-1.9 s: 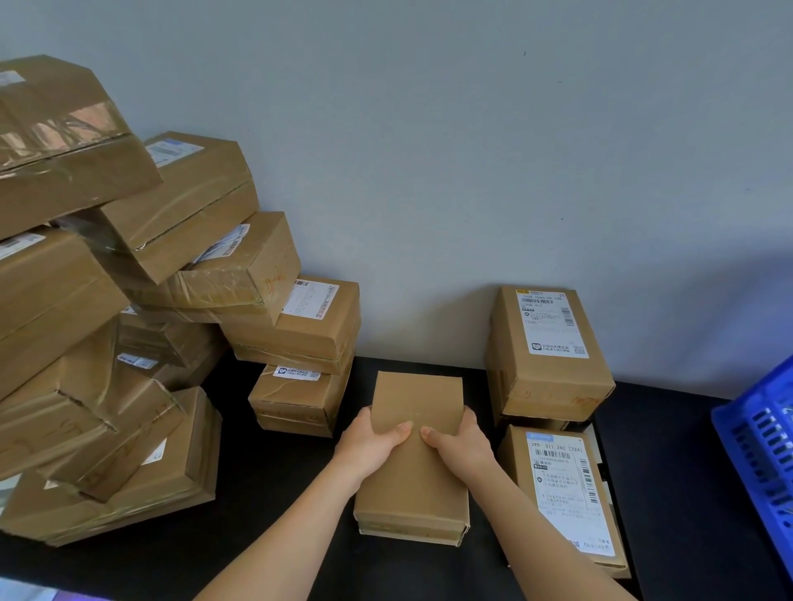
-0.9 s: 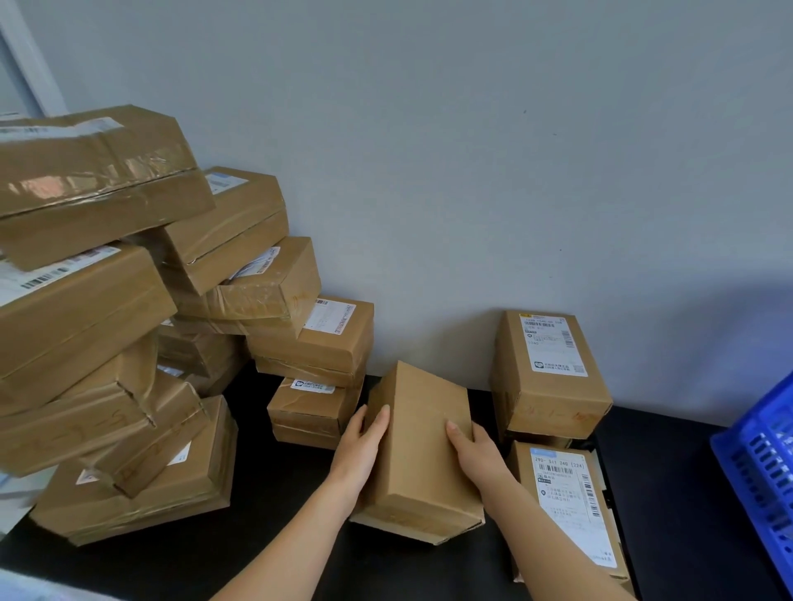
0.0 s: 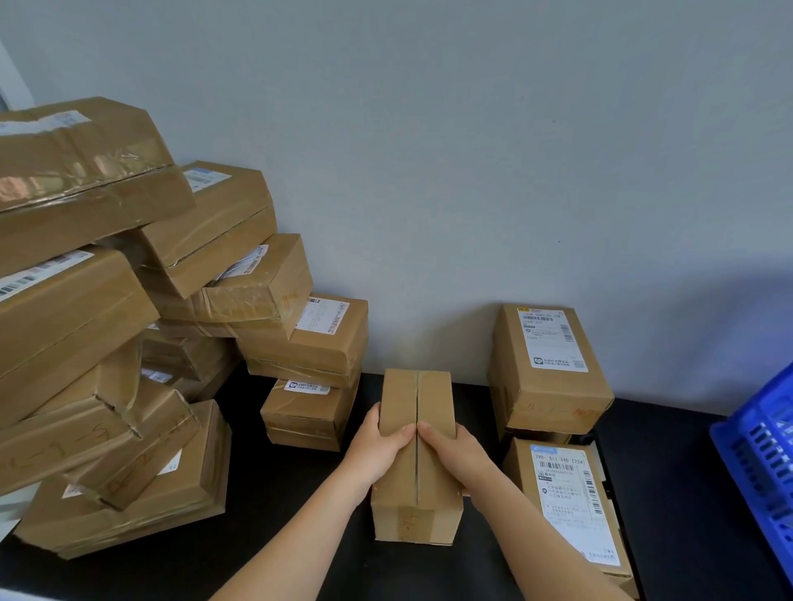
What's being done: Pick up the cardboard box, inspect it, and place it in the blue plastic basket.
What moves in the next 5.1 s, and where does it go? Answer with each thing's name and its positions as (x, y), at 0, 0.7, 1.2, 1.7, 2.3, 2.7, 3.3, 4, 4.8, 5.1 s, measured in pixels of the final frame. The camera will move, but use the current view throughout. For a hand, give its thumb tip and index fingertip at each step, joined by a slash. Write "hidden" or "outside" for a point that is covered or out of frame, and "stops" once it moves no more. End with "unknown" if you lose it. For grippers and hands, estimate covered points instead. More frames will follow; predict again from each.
cardboard box with white shipping label: (418, 456) (419, 457) (419, 458) (416, 438) (425, 413) (420, 419) (419, 433) stops
left hand: (416, 421)/(390, 397) (415, 421)/(395, 398) (415, 422)/(394, 398) (418, 418)/(383, 386) (384, 410)/(390, 371) (387, 357)/(386, 364) (414, 371)/(391, 352) (414, 372)/(394, 352) (412, 374)/(391, 360) (382, 365)/(386, 375)
right hand: (416, 420)/(439, 421) (416, 422)/(434, 426) (417, 424)/(434, 427) (419, 403)/(432, 415) (476, 362)/(456, 378) (452, 367)/(456, 376) (426, 375)/(456, 358) (425, 377)/(454, 357) (426, 379)/(450, 361) (453, 369)/(468, 368)

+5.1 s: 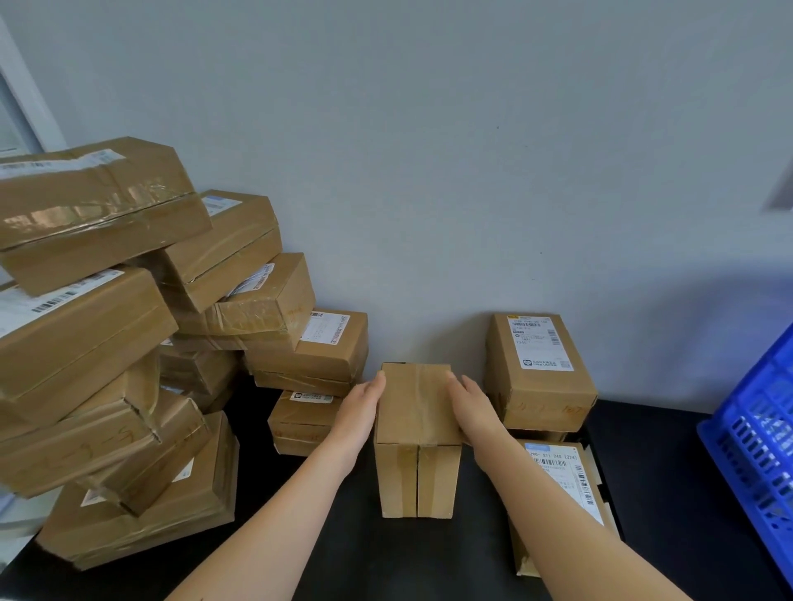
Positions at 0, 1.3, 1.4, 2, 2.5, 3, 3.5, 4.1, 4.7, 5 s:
cardboard box with white shipping label: (418, 437) (410, 427) (412, 430) (404, 407) (425, 423) (419, 417) (422, 404) (414, 411) (399, 440) (371, 450)
left hand: (381, 369)/(385, 380) (364, 364)/(392, 390) (375, 365)/(399, 384) (371, 361)/(381, 379) (382, 355)/(391, 393) (404, 368)/(390, 394) (406, 364)/(388, 376) (378, 355)/(363, 381) (353, 380)/(367, 384) (358, 397)/(351, 429)
right hand: (447, 371)/(461, 371) (426, 422)/(434, 385) (440, 396)/(444, 388) (410, 445)/(424, 364) (417, 393)/(450, 349) (415, 381)/(447, 349) (417, 375)/(432, 358) (466, 361)/(456, 371) (469, 420)/(463, 437) (432, 402)/(452, 422)

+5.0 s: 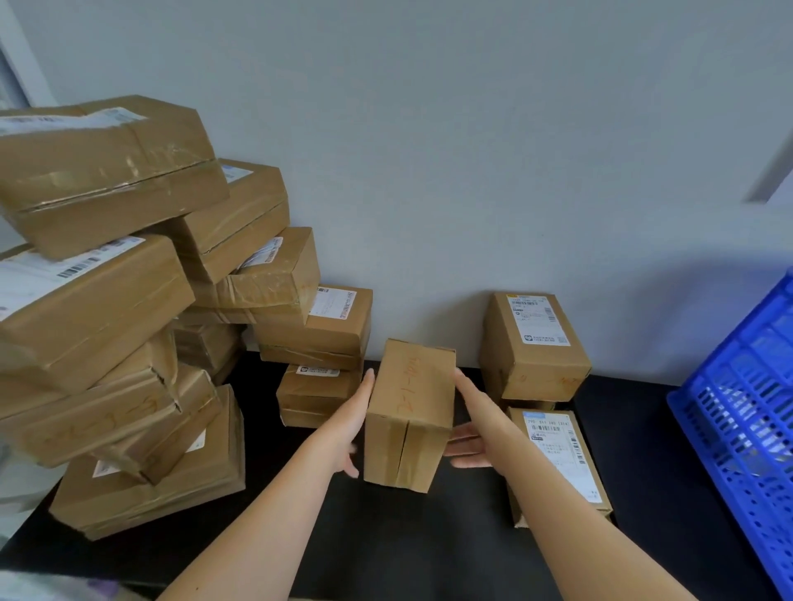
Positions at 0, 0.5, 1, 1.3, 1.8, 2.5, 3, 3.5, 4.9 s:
cardboard box with white shipping label: (410, 414) (426, 418) (436, 435) (432, 428) (454, 370) (461, 360) (454, 362) stops
taped cardboard box with white shipping label: (104, 172) (104, 172) (104, 172) (104, 172) (104, 172) (104, 172) (104, 172) (104, 172) (98, 128)
left hand: (374, 370)/(362, 402) (396, 378)/(393, 383) (411, 445)/(371, 420) (428, 440)/(394, 423) (436, 392)/(417, 359) (437, 367)/(416, 351) (374, 306)/(379, 296) (164, 127)/(174, 115) outside
right hand: (447, 374)/(461, 394) (452, 401)/(465, 435) (472, 449)/(505, 450) (472, 446)/(506, 426) (471, 416)/(476, 390) (463, 395)/(460, 379) (394, 323)/(387, 312) (246, 186)/(240, 166) (106, 96)/(192, 157)

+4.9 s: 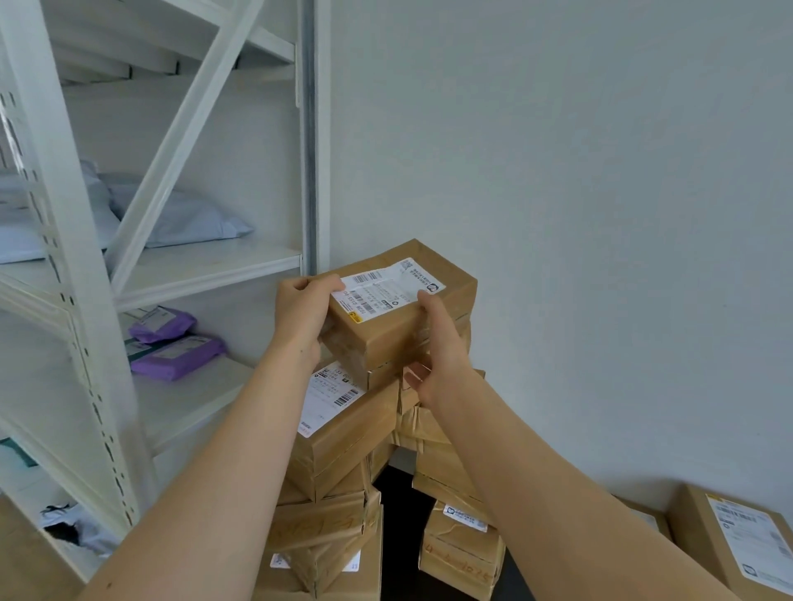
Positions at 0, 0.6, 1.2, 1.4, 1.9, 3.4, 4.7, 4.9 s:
taped cardboard box with white shipping label: (394, 307) (485, 383) (537, 582) outside outside outside outside outside
left hand: (340, 287)/(333, 281) (484, 351)/(470, 337) (547, 565)/(522, 517) outside/(522, 555) outside/(501, 595) outside outside/(477, 590) outside/(494, 596)
right hand: (411, 292)/(432, 321) (525, 379)/(518, 382) (577, 570)/(573, 565) outside outside outside outside outside

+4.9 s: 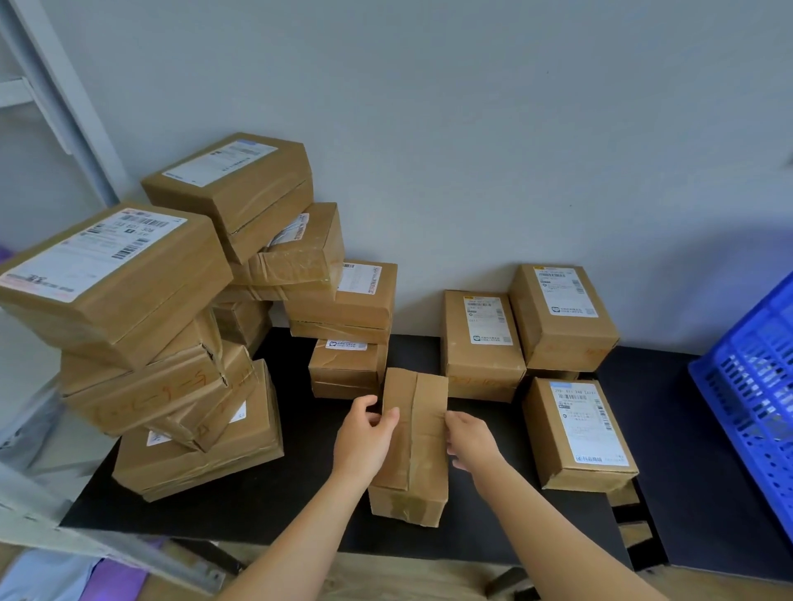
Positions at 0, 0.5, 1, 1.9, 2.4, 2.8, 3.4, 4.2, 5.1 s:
taped cardboard box with white shipping label: (410, 446) (420, 445) (414, 446) (413, 445) (407, 446) (402, 447) (399, 447) (428, 452) (432, 453)
left hand: (393, 404)/(373, 392) (410, 410)/(377, 396) (403, 415)/(394, 416) (402, 415)/(392, 412) (362, 408)/(366, 406) (355, 429)/(359, 418) (372, 424)/(356, 428) (420, 424)/(380, 402) (427, 428)/(388, 410)
right hand: (444, 412)/(440, 412) (423, 411)/(447, 405) (414, 415)/(436, 410) (412, 417)/(435, 412) (406, 404)/(442, 380) (388, 425)/(427, 378) (405, 426)/(428, 387) (465, 422)/(467, 414) (433, 432)/(461, 411)

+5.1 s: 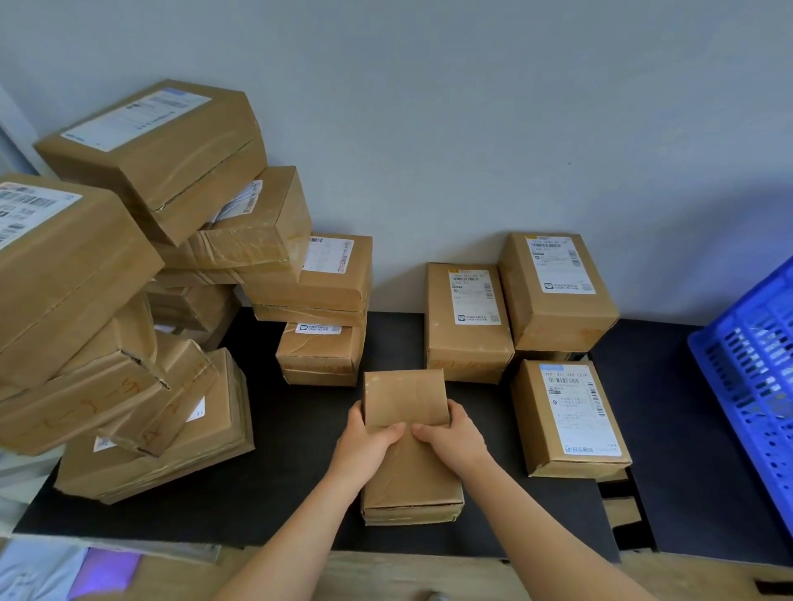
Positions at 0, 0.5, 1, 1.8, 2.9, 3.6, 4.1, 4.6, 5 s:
taped cardboard box with white shipping label: (410, 445) (409, 446) (409, 446) (405, 434) (384, 445) (394, 444) stops
left hand: (404, 419)/(364, 398) (400, 423)/(360, 405) (397, 425)/(373, 424) (383, 407)/(365, 410) (368, 404)/(340, 390) (387, 418)/(365, 403) (388, 423)/(365, 405) stops
right hand: (412, 423)/(442, 397) (410, 423)/(444, 396) (412, 421)/(448, 392) (428, 411)/(447, 402) (415, 415)/(417, 406) (393, 424)/(412, 412) (391, 429)/(407, 421) stops

